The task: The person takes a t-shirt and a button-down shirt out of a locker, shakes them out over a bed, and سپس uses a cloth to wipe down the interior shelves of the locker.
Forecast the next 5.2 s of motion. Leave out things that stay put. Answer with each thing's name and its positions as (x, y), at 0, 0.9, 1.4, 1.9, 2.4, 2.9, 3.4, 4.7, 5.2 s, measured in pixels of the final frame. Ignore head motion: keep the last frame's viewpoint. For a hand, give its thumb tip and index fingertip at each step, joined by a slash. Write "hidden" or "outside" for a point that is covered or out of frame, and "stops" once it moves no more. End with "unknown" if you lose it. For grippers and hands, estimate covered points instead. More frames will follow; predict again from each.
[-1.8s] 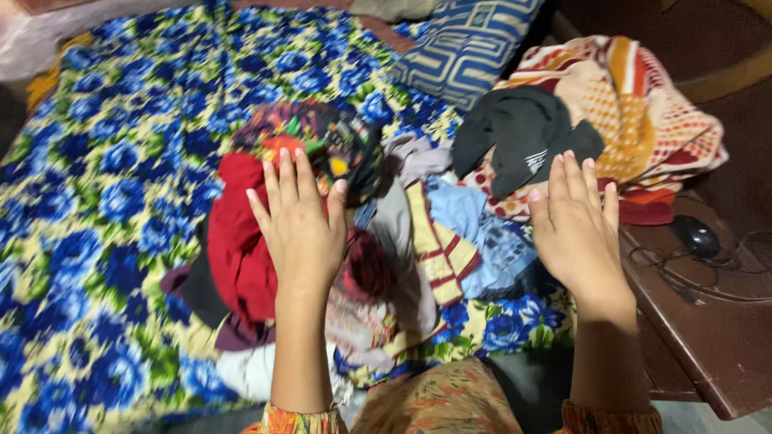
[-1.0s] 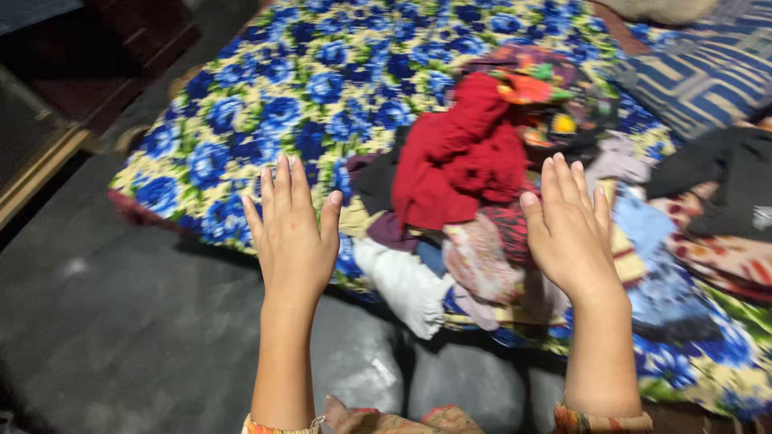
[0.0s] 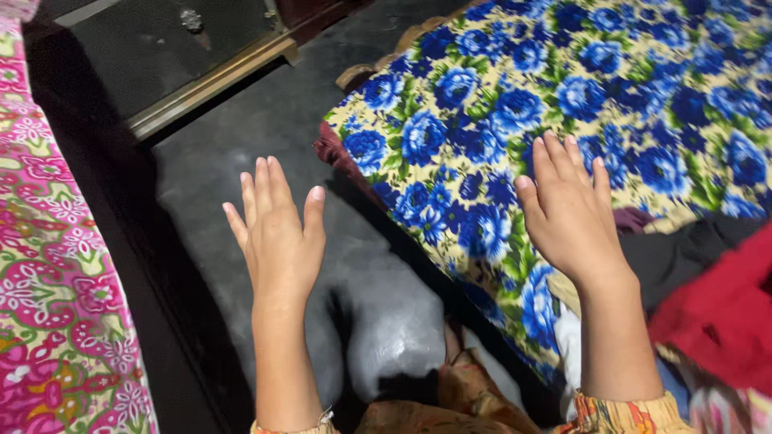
left hand: (317, 192)/(268, 161) (200, 106)/(154, 99) (141, 64)/(102, 58) (124, 29)/(84, 24) outside outside outside outside outside
right hand: (522, 181)/(542, 144) (338, 57)/(344, 32) (270, 30)/(278, 8) outside outside outside outside outside outside

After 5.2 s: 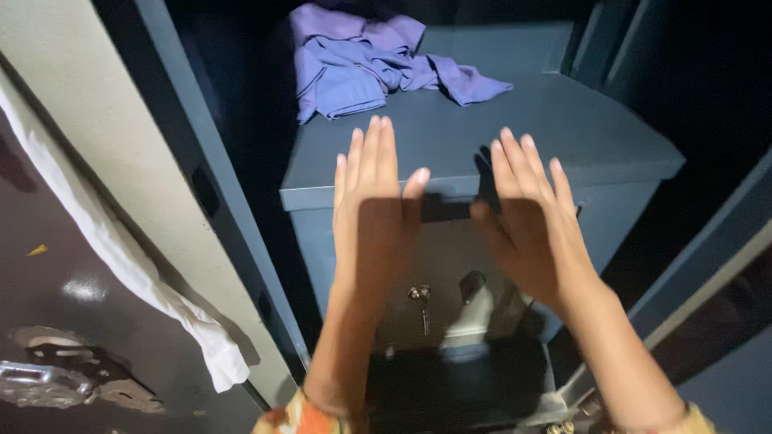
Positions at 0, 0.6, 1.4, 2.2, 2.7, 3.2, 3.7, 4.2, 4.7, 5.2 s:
periwinkle blue shirt: (368, 75) (426, 56) (504, 66) (538, 123) (561, 143) (541, 252) (614, 400) outside outside outside
left hand: (421, 165)/(378, 121) (449, 78)/(422, 47) (527, 147)/(534, 146) (526, 95)/(519, 79) (534, 117)/(523, 121) (538, 265)/(520, 247) outside/(635, 417) outside outside outside
right hand: (477, 208)/(502, 146) (491, 122)/(505, 87) (528, 161)/(500, 72) (560, 89)/(556, 104) (545, 135)/(571, 125) (578, 248)/(585, 244) (689, 390)/(690, 390) outside outside outside

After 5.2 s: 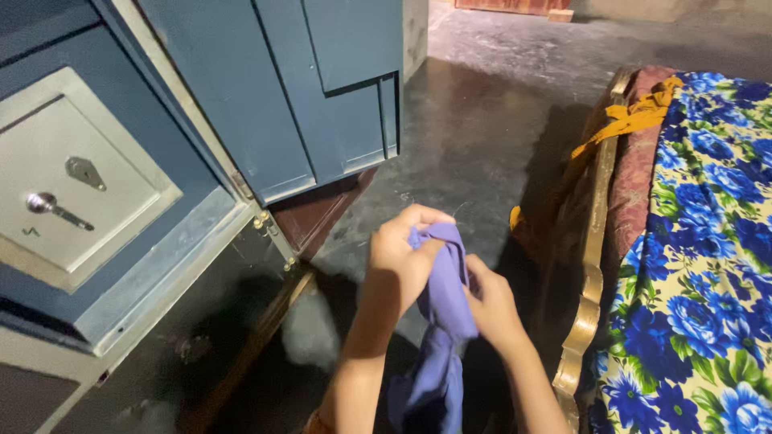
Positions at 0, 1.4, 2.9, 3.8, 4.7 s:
periwinkle blue shirt: (444, 313) (362, 277) (391, 285) (408, 322) (390, 295)
left hand: (442, 234)/(448, 221) (387, 207)/(408, 180) (396, 208)/(406, 217) (421, 280)/(415, 260) (398, 208)/(397, 214)
right hand: (448, 287)/(454, 273) (408, 246)/(411, 234) (419, 229)/(435, 212) (427, 236)/(424, 254) (448, 264)/(445, 256)

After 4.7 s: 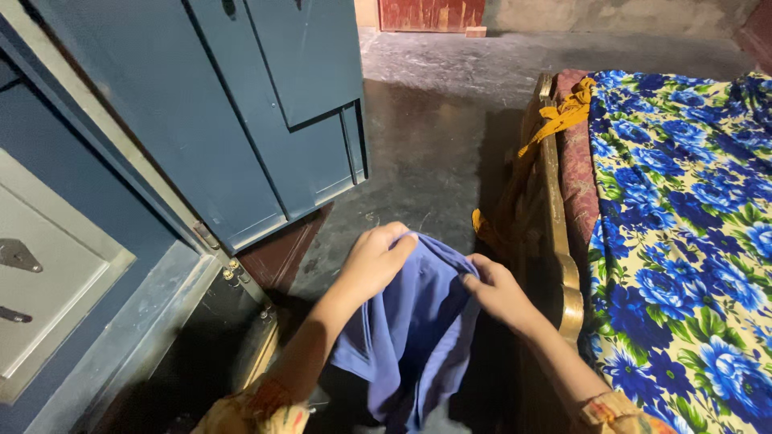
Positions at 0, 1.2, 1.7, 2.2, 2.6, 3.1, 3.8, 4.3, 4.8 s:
periwinkle blue shirt: (413, 323) (375, 276) (393, 296) (391, 262) (409, 322) (440, 314) (427, 249) (394, 297) (375, 323)
left hand: (413, 237)/(410, 242) (230, 203)/(227, 205) (244, 226)/(238, 226) (274, 240)/(270, 237) (413, 238)/(411, 238) (369, 296)/(366, 278) (257, 168)/(272, 151) (259, 244)/(264, 234) (309, 275)/(312, 270)
right hand: (459, 281)/(453, 273) (561, 228)/(559, 211) (553, 239)/(558, 222) (546, 246)/(546, 238) (429, 270)/(420, 242) (496, 235)/(485, 221) (574, 187)/(589, 188) (515, 282)/(515, 261) (429, 291)/(427, 276)

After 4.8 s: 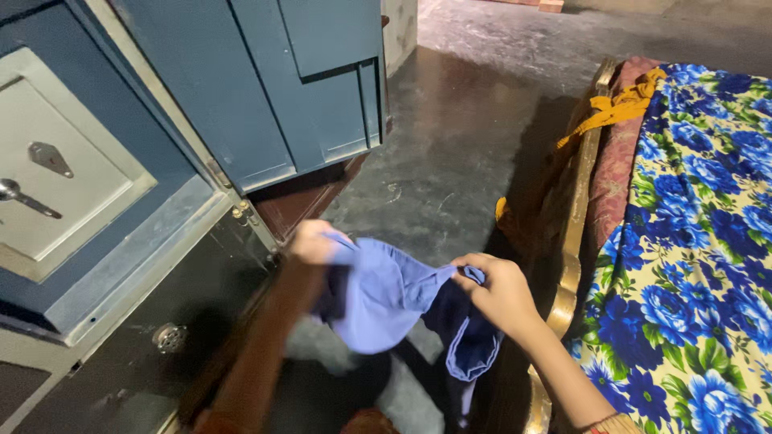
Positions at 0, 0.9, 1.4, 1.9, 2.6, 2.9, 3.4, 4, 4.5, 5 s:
periwinkle blue shirt: (398, 299) (430, 262) (407, 248) (384, 246) (461, 278) (460, 315) (515, 357) outside outside outside
left hand: (342, 244)/(346, 240) (307, 212)/(300, 183) (292, 208)/(298, 190) (389, 223)/(404, 195) (397, 321)/(389, 316) (368, 281)/(372, 235) (408, 278)/(429, 227) (574, 406)/(642, 357) outside outside
right hand: (456, 278)/(456, 263) (588, 227)/(589, 213) (585, 242)/(585, 233) (382, 252)/(383, 216) (523, 223)/(550, 174) (552, 369)/(593, 311) outside/(720, 408) outside unknown

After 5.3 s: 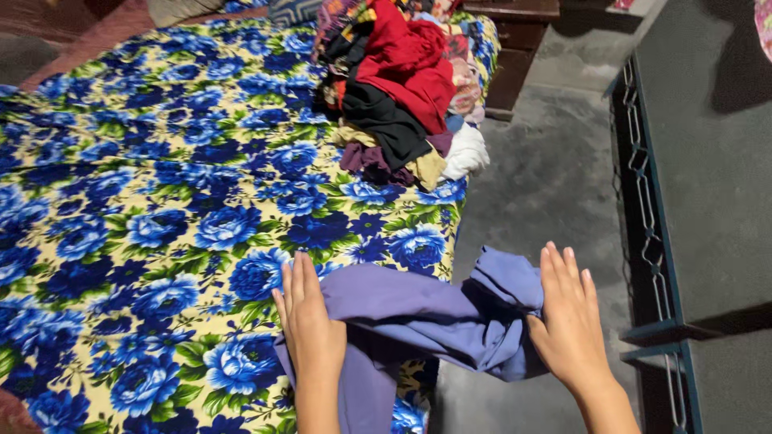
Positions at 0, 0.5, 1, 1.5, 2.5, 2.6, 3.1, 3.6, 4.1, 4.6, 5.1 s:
periwinkle blue shirt: (416, 323) (465, 287) (533, 245) (483, 174) (473, 93) (464, 90) (411, 13) (363, 38) (366, 78) outside outside
left hand: (319, 318)/(301, 257) (357, 277)/(346, 220) (416, 230)/(399, 183) (393, 157)/(372, 119) (383, 126)/(353, 115) (371, 131)/(352, 124) (332, 39)/(320, 29) (381, 59)/(362, 45) (375, 88)/(363, 91) (383, 66)/(362, 67) (424, 105)/(395, 121)
right hand: (531, 317)/(548, 250) (574, 278)/(595, 213) (632, 251)/(658, 186) (573, 189)/(596, 135) (523, 87)/(532, 61) (506, 80)/(511, 50) (439, 15)/outside (383, 72)/(374, 52) (390, 85)/(381, 74) outside/(425, 1) (438, 51)/(408, 32)

